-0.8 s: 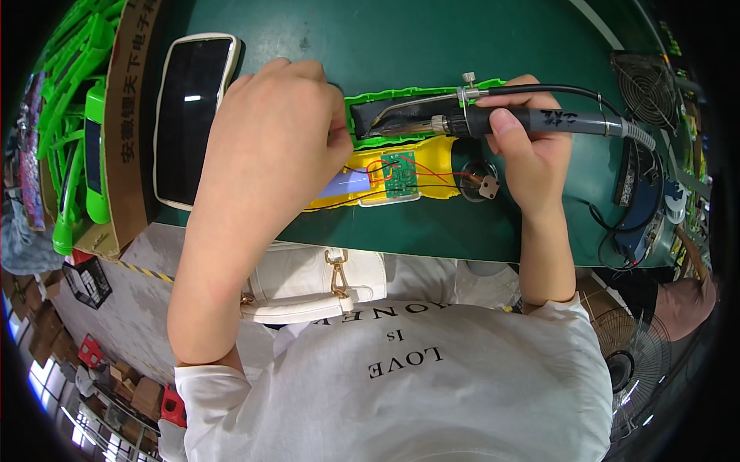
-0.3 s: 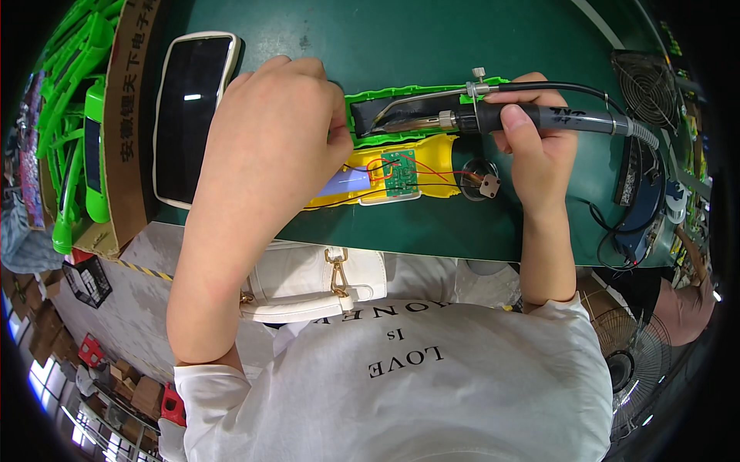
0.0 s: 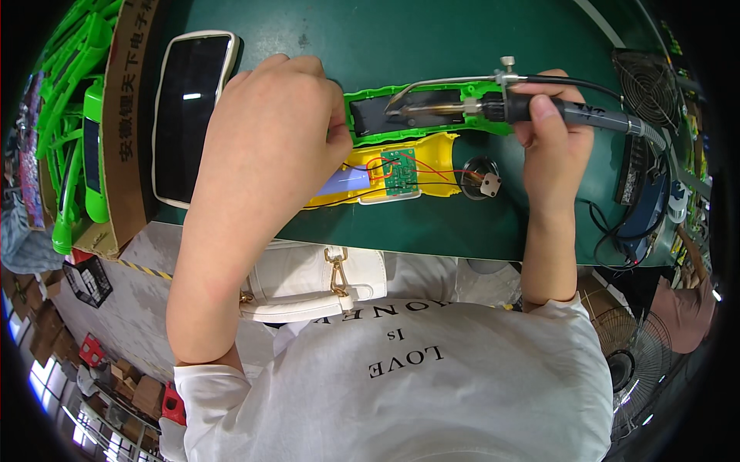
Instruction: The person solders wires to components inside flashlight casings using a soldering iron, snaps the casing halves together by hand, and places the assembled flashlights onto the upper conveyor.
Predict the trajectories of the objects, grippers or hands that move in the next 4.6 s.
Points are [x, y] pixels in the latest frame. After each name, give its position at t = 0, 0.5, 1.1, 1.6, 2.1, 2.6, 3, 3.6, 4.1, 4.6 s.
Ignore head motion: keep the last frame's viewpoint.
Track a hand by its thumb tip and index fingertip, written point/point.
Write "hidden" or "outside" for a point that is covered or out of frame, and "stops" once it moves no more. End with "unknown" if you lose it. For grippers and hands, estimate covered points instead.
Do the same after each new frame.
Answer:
soldering iron with solder feed tube: [520, 107] [542, 74] [538, 82] [543, 90] [567, 125] [539, 130] [532, 131] [533, 131] [546, 131] [594, 118]
green flashlight casing half with solar panel: [407, 112] [410, 112] [395, 109] [395, 106] [393, 107] [394, 105] [395, 104] [398, 103] [402, 104] [404, 104]
left hand: [326, 124]/[319, 119] [349, 145]/[343, 127] [396, 167]/[406, 155] [393, 130]/[395, 123] [389, 131]/[391, 123] [390, 129]/[390, 125] stops
right hand: [529, 97]/[516, 91] [561, 71]/[545, 77] [560, 81]/[537, 75] [563, 85]/[538, 79] [586, 120]/[568, 105] [536, 125]/[537, 109] [529, 128]/[534, 112] [530, 129]/[538, 113] [550, 126]/[547, 107] [619, 113]/[597, 94]

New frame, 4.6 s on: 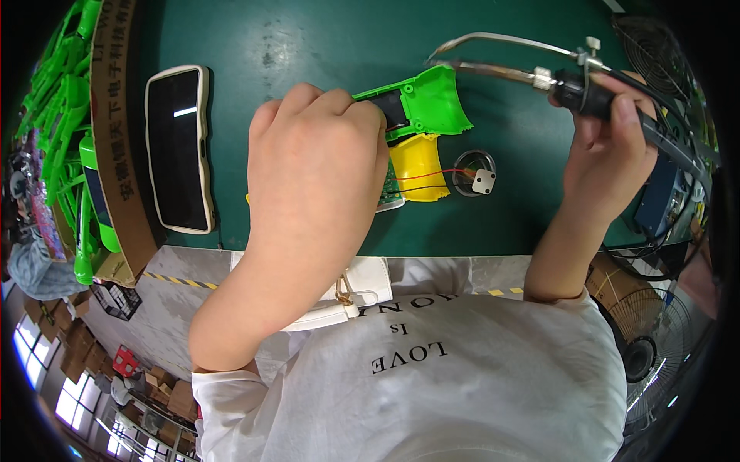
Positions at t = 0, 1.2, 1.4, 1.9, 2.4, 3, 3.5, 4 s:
soldering iron with solder feed tube: [590, 97] [547, 25] [545, 26] [533, 23] [522, 31] [520, 33] [524, 36] [532, 45]
green flashlight casing half with solar panel: [377, 107] [354, 121] [353, 139] [344, 187] hidden hidden hidden hidden
yellow flashlight casing half with wired electronics: [389, 175] [389, 175] [389, 175] [348, 197] hidden hidden hidden hidden
left hand: [364, 132]/[362, 134] [303, 144]/[300, 115] [324, 176]/[312, 128] [327, 216]/[326, 161] unknown
right hand: [618, 89]/[590, 67] [572, 22]/[553, 26] [571, 22]/[552, 26] [559, 20]/[539, 17] [525, 23]/[514, 22] [513, 24]/[507, 20] [529, 25]/[518, 24] [549, 39]/[537, 38]

